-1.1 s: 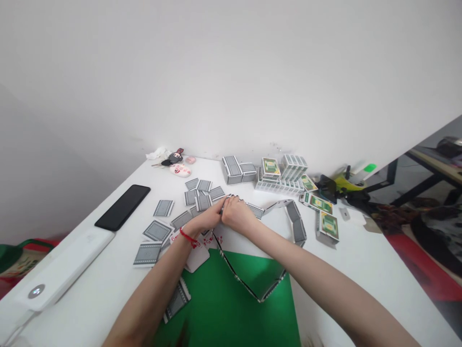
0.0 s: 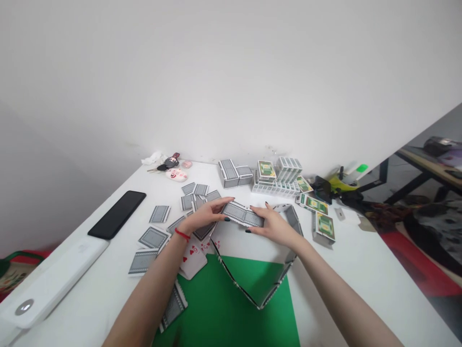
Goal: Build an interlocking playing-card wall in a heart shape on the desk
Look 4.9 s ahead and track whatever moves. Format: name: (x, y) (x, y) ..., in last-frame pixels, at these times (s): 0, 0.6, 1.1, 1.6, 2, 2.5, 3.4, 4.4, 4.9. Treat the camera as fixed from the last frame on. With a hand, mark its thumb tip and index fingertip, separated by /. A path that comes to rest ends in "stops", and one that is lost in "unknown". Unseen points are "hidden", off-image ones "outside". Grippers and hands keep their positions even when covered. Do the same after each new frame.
interlocked playing-card wall: (243, 215) (238, 213) (229, 209) stops
left hand: (229, 218)/(235, 200) (228, 219)/(233, 197) (219, 217)/(219, 221) (223, 213)/(223, 218) (221, 212)/(221, 217) (223, 213)/(222, 216) (222, 210)/(228, 205) (226, 208)/(231, 207) (225, 211)/(229, 209)
right hand: (249, 230)/(248, 209) (242, 226)/(243, 207) (237, 214)/(234, 205) (241, 213)/(236, 203) (240, 215)/(235, 204) (238, 214)/(234, 204) (238, 214)/(235, 203) (240, 215)/(236, 203) (242, 215)/(237, 203)

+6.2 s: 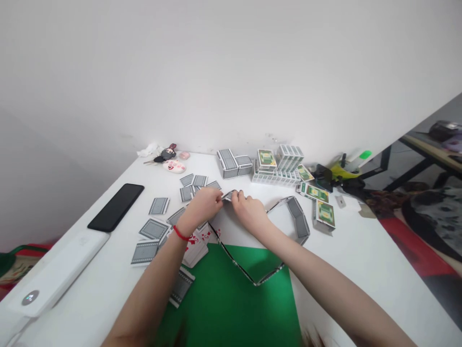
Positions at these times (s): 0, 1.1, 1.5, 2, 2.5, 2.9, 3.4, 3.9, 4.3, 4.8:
interlocked playing-card wall: (229, 197) (231, 198) (230, 202) (240, 209) (242, 211) (240, 210) (236, 210) (240, 207) (232, 207) (230, 207)
left hand: (220, 201)/(222, 204) (222, 202)/(227, 192) (221, 205)/(228, 198) (229, 220)/(237, 196) (232, 219)/(236, 200) (232, 218)/(236, 201) (230, 219)/(234, 201) (230, 216)/(227, 218) (229, 222)/(227, 218) (220, 220)/(218, 225)
right hand: (239, 204)/(236, 193) (241, 205)/(237, 194) (231, 210)/(236, 194) (240, 220)/(234, 203) (242, 220)/(236, 208) (241, 219)/(236, 215) (232, 217)/(229, 213) (253, 216)/(243, 204) (250, 215)/(235, 206) (242, 215)/(232, 208)

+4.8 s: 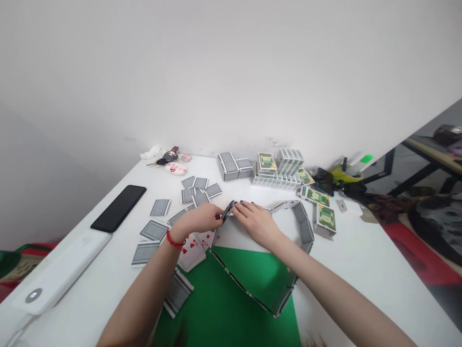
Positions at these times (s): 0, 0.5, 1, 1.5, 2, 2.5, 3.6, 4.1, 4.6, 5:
interlocked playing-card wall: (230, 209) (232, 208) (243, 206) stops
left hand: (219, 222)/(218, 227) (223, 221)/(224, 226) (220, 218)/(223, 222) (222, 219)/(222, 223) (225, 220)/(223, 226) (228, 217)/(220, 224) (224, 218)/(216, 225) (224, 217)/(219, 226) (227, 207)/(222, 220) (229, 213)/(226, 220)
right hand: (242, 218)/(232, 210) (237, 221)/(231, 213) (235, 223)/(230, 214) (234, 222)/(229, 213) (234, 222)/(228, 213) (233, 222)/(227, 214) (233, 224)/(226, 214) (231, 224)/(226, 214) (230, 221)/(230, 220) (230, 221)/(229, 220)

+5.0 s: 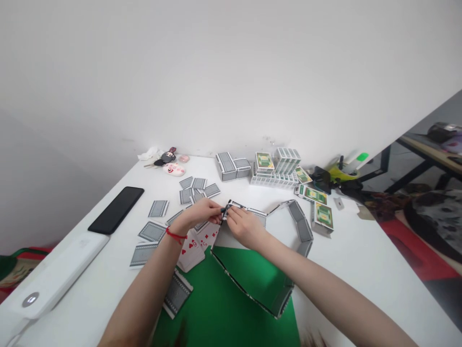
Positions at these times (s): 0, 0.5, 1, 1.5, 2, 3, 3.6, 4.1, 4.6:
interlocked playing-card wall: (244, 208) (242, 207) (237, 210) (235, 211) (233, 212) (236, 208) (246, 196) (246, 212) (248, 208)
left hand: (227, 213)/(224, 220) (226, 225)/(233, 217) (224, 215)/(232, 209) (227, 213)/(234, 208) (227, 222)/(227, 214) (212, 224)/(214, 228) (215, 204)/(213, 209) (217, 202)/(220, 207) (218, 203)/(224, 196)
right hand: (228, 221)/(228, 220) (230, 219)/(229, 219) (235, 226)/(236, 201) (235, 230)/(232, 207) (236, 230)/(231, 204) (235, 224)/(229, 192) (228, 195)/(226, 197) (228, 200)/(227, 195) (237, 188)/(234, 194)

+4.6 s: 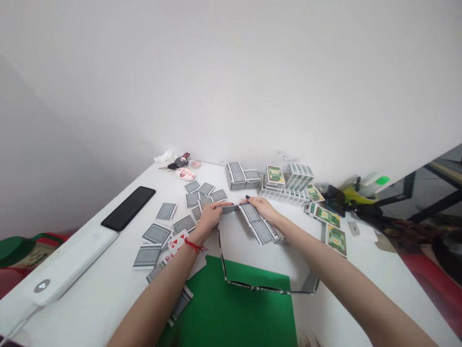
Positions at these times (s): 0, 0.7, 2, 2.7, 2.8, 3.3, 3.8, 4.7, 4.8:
interlocked playing-card wall: (254, 221) (253, 223) (250, 225) (253, 222) (252, 221) (250, 222) (248, 232) (228, 260) (233, 265)
left hand: (224, 212)/(231, 206) (224, 211)/(234, 205) (226, 211)/(236, 203) (226, 213)/(235, 203) (224, 213)/(233, 203) (225, 230)/(233, 219) (220, 250)/(241, 229) (205, 297)/(223, 233) (212, 299)/(230, 237)
right hand: (245, 199)/(241, 205) (244, 198)/(239, 204) (244, 198)/(238, 204) (253, 190)/(246, 193) (260, 188)/(253, 191) (278, 228)/(270, 230) (273, 214)/(265, 208) unknown

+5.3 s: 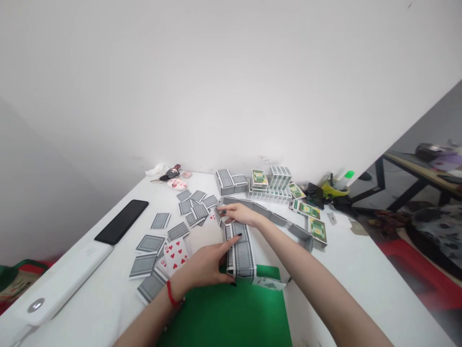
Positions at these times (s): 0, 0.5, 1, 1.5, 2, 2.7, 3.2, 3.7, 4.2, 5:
interlocked playing-card wall: (242, 251) (250, 237) (249, 234) (251, 230) (252, 231) (245, 230) (250, 226) (250, 225) (248, 225) (245, 224)
left hand: (233, 286)/(238, 238) (240, 262)/(242, 232) (242, 260)/(235, 256) (245, 260)/(236, 253) (244, 256)/(237, 252) (242, 255)/(237, 247) (244, 250)/(240, 248) (243, 247)/(240, 249) (236, 241)/(237, 244) (237, 243)/(237, 245)
right hand: (224, 213)/(217, 212) (245, 208)/(239, 201) (262, 256)/(265, 261) (258, 253)/(263, 262) (258, 254)/(259, 260) (256, 252)/(258, 250) (259, 248)/(263, 253) (255, 249)/(266, 259) (255, 248)/(262, 257) (253, 247)/(261, 254)

